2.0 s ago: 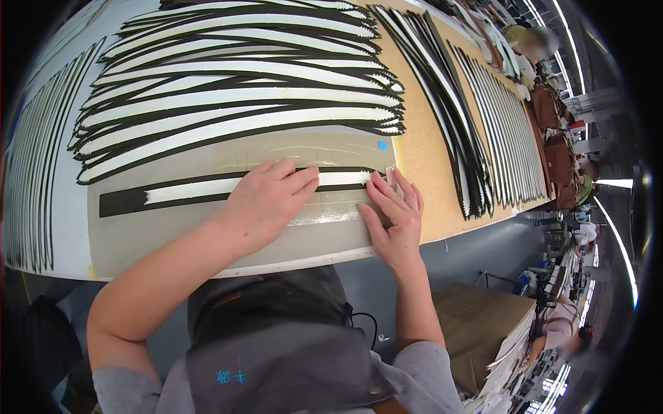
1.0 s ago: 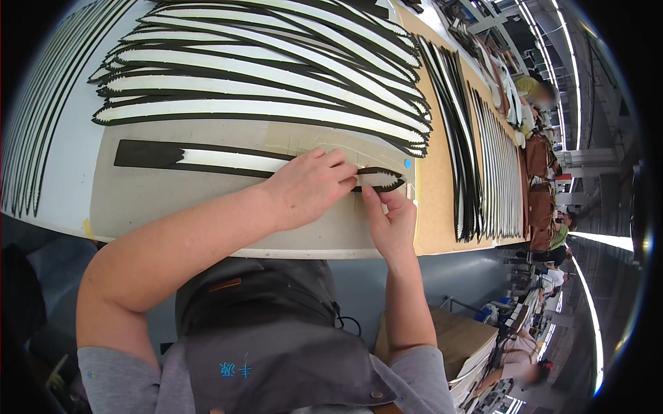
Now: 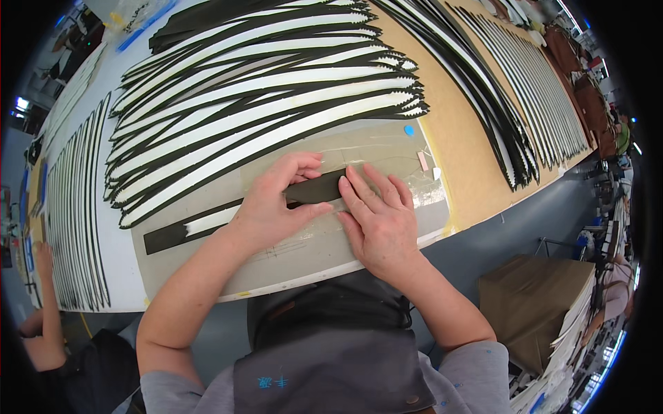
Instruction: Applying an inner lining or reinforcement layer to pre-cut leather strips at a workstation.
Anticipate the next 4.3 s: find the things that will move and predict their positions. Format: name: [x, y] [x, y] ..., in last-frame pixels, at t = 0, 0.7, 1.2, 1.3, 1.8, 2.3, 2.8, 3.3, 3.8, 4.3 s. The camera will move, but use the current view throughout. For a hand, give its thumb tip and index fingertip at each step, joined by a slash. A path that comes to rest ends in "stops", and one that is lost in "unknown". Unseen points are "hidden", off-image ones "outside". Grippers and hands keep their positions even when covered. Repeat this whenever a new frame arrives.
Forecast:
left hand: [325, 209]/[322, 168] [313, 206]/[321, 178] [296, 208]/[304, 188] [298, 207]/[304, 188] [295, 214]/[303, 191] [287, 229]/[293, 196] [298, 199]/[292, 181] [295, 213]/[303, 193] [298, 213]/[319, 193] [295, 216]/[320, 193]
right hand: [344, 214]/[345, 181] [342, 216]/[341, 182] [344, 215]/[341, 178] [345, 215]/[343, 178] [310, 245]/[310, 187] [344, 226]/[330, 184] [341, 181]/[337, 158] [352, 210]/[341, 184] [346, 212]/[335, 181] [370, 199]/[351, 183]

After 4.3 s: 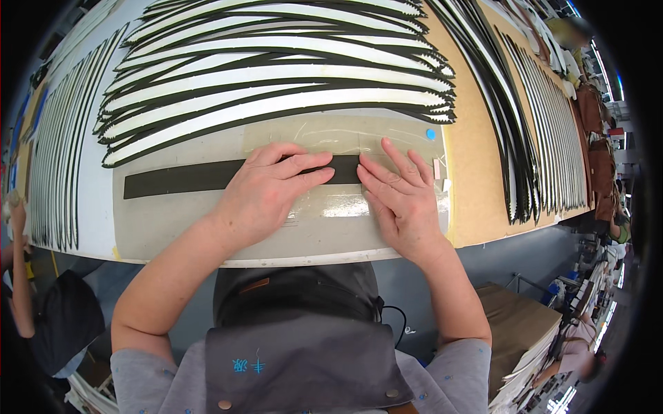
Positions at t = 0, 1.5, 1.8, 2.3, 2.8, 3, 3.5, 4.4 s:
dark leather strip with white lining and squared folded end: [240, 174] [225, 174] [238, 171] [247, 170] [222, 178] [205, 181] [191, 182] [184, 183]
small white chalk piece: [446, 184] [446, 184] [446, 184] [446, 184] [447, 176] [446, 175] [295, 150] [306, 171]
left hand: [291, 191]/[325, 173] [265, 212]/[274, 178] [262, 210]/[272, 176] [260, 205]/[273, 172] [265, 202]/[275, 168] [268, 202]/[277, 167] [290, 203]/[296, 167] [289, 205]/[290, 169]
right hand: [373, 192]/[360, 171] [364, 201]/[367, 174] [360, 201]/[361, 171] [372, 194]/[372, 164] [448, 175]/[454, 172] [446, 175]/[455, 177] [304, 134]/[313, 133] [315, 159]/[323, 157]

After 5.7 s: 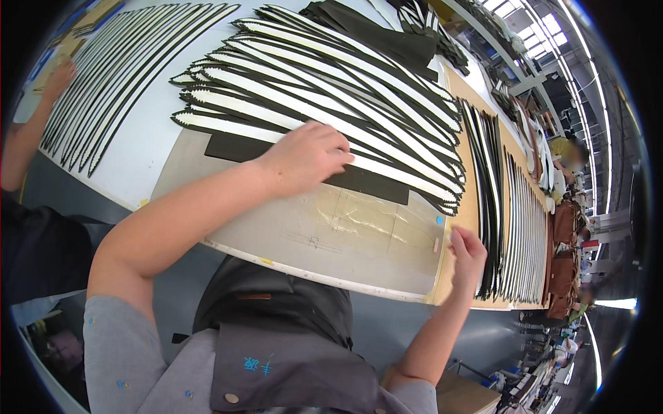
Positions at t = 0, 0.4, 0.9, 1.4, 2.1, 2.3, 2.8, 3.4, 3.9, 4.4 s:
dark leather strip with white lining and squared folded end: [311, 170] [316, 177] [316, 177] [310, 180] [338, 169] stops
dark leather strip with white lining and pointed end: hidden hidden hidden hidden [327, 140] [327, 140] [335, 142] [324, 212] [311, 206] [329, 203]
small white chalk piece: [451, 244] hidden hidden hidden hidden hidden [451, 258] stops
left hand: [334, 176]/[346, 161] [314, 146]/[336, 123] [318, 135]/[341, 117] [290, 180]/[302, 169] [319, 169]/[326, 158] [319, 169]/[325, 159] [322, 165]/[340, 126] [225, 188]/[253, 159] [279, 213]/[307, 205] [296, 203]/[321, 200]
right hand: [453, 231]/[452, 227] [435, 218]/[440, 202] [414, 188]/[418, 165] [386, 215]/[398, 192] [426, 196]/[437, 182] [429, 193]/[439, 183] [453, 186]/[461, 188] [409, 240]/[418, 232] [387, 273]/[409, 247] [397, 268]/[418, 247]

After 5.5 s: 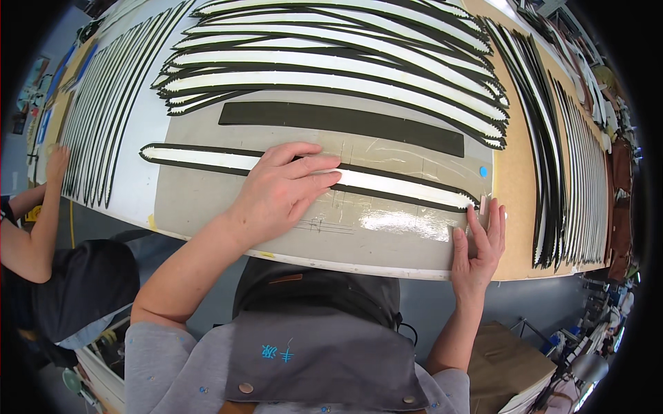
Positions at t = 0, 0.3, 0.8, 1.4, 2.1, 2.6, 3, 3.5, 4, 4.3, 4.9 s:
dark leather strip with white lining and pointed end: [316, 172] [321, 173] [344, 175] [333, 175] [322, 172] stops
left hand: [319, 188]/[335, 177] [316, 190]/[332, 180] [354, 191]/[377, 182] [366, 198]/[404, 192] [374, 200]/[407, 188] [311, 184]/[332, 173] [312, 190]/[334, 177] [392, 201]/[409, 192] [388, 196]/[409, 189] [388, 196]/[411, 188] [394, 202]/[415, 194]

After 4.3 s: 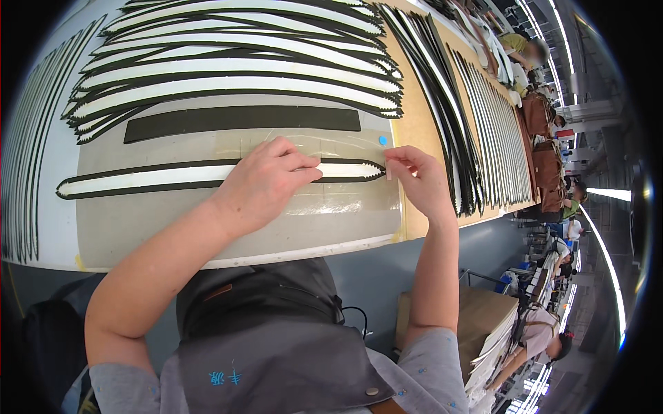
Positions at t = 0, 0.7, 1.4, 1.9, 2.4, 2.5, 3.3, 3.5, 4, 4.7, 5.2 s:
dark leather strip with white lining and pointed end: [224, 174] [224, 171] [199, 175] [200, 172] [200, 173] [200, 173] [201, 174] [201, 174] [194, 175] [191, 174] [183, 176]
left hand: [294, 183]/[315, 171] [300, 188]/[320, 175] [291, 183]/[299, 175] [287, 185]/[298, 173] [284, 184]/[296, 174] [283, 184]/[295, 172] [281, 184]/[289, 156] [279, 184]/[287, 158] [279, 185]/[289, 159] [263, 184]/[278, 173] [267, 186]/[282, 176]
right hand: [390, 166]/[387, 153] [340, 179]/[338, 162] [306, 210]/[315, 167] [297, 212]/[311, 166] [303, 206]/[309, 168] [303, 205]/[308, 168] [299, 209]/[306, 169] [299, 215]/[307, 170] [304, 216]/[307, 174] [310, 213]/[309, 173] [288, 214]/[287, 175]

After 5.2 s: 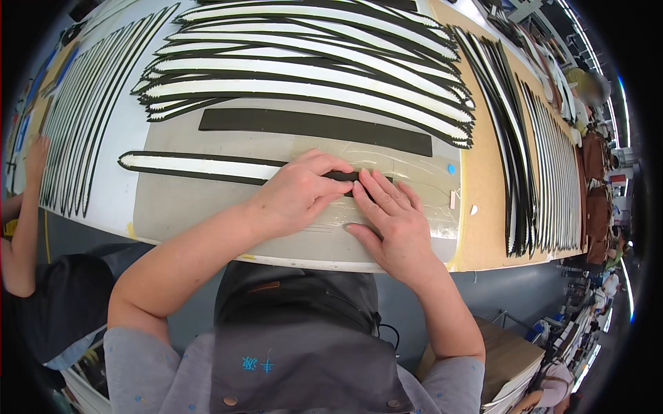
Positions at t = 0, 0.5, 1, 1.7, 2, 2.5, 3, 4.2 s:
left hand: [338, 195]/[354, 188] [319, 216]/[342, 191] [319, 219]/[337, 190] [325, 208]/[349, 188] [328, 206]/[350, 187] [329, 203]/[351, 187] [339, 191]/[340, 179] [325, 203]/[340, 185]
right hand: [353, 226]/[359, 189] [356, 227]/[361, 188] [344, 235]/[363, 185] [403, 199]/[384, 184] [401, 198]/[383, 185] [374, 194]/[380, 172] [383, 196]/[390, 171] [383, 218]/[381, 200]

